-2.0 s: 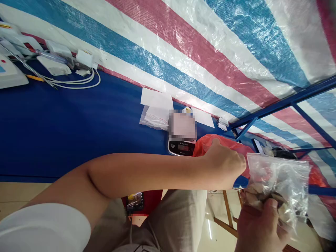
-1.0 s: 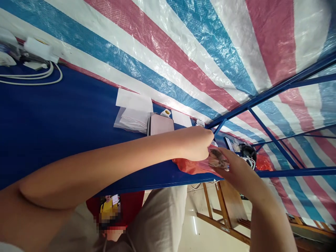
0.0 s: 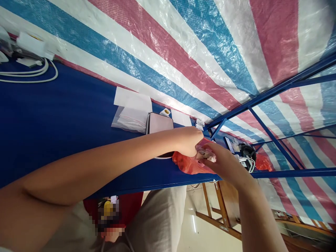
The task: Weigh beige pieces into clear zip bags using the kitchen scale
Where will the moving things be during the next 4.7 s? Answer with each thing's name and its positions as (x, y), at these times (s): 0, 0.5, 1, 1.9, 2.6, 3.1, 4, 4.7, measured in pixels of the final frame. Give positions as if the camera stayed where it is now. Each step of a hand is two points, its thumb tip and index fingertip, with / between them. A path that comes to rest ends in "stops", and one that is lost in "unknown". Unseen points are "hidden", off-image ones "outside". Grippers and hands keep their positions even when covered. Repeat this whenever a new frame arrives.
clear zip bag: (206, 154) (208, 152) (209, 152) (207, 151) (214, 147) (222, 145) (237, 142) (116, 133)
red plastic carrier bag: (192, 162) (193, 163) (192, 164) (194, 164) (197, 161) (197, 159) (203, 162) (203, 162)
left hand: (195, 154)/(195, 149) (201, 145)/(205, 146) (204, 150)/(203, 152) (205, 143)/(207, 145) (203, 139)/(211, 134) (206, 140)/(210, 129) (219, 120)/(206, 122) (100, 126)/(90, 118)
right hand: (203, 158)/(200, 154) (204, 155)/(201, 144) (203, 155)/(201, 150) (212, 149)/(212, 150) (222, 144)/(222, 144) (242, 142)/(243, 142) (265, 145)/(258, 139) (140, 119)/(146, 120)

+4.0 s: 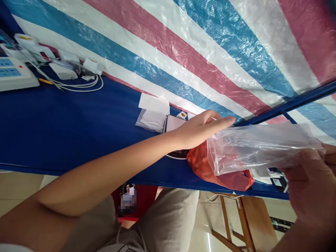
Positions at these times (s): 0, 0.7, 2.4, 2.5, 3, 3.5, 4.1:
clear zip bag: (262, 148) (140, 129) (118, 108) stops
clear zip bag: hidden hidden (107, 141) (115, 145) (110, 148) (104, 148) (93, 111)
left hand: (237, 120)/(224, 124) (129, 122)/(122, 116) (91, 134)/(89, 130) (100, 139)/(97, 136) (100, 145)/(102, 141) (87, 143)/(87, 140) (66, 102)/(64, 97)
right hand: (301, 154)/(291, 146) (159, 118)/(164, 120) (139, 118)/(132, 120) (140, 119)/(137, 119) (96, 165)/(110, 137) (107, 156)/(121, 132) (130, 139)/(131, 142)

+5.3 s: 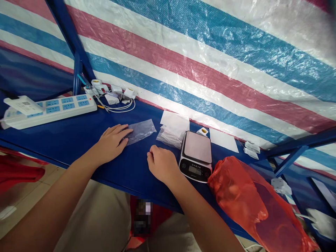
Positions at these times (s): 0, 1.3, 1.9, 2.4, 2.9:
clear zip bag: (141, 130) (132, 156) (132, 154) (133, 154) hidden
clear zip bag: (139, 132) (132, 156) (132, 154) (133, 154) hidden
left hand: (128, 138)/(132, 130) (116, 161)/(122, 144) (120, 147)/(115, 149) (123, 144)/(118, 148) unknown
right hand: (150, 153)/(151, 156) (137, 159)/(151, 142) (151, 145)/(153, 141) (157, 141)/(156, 141) (154, 144)/(156, 154)

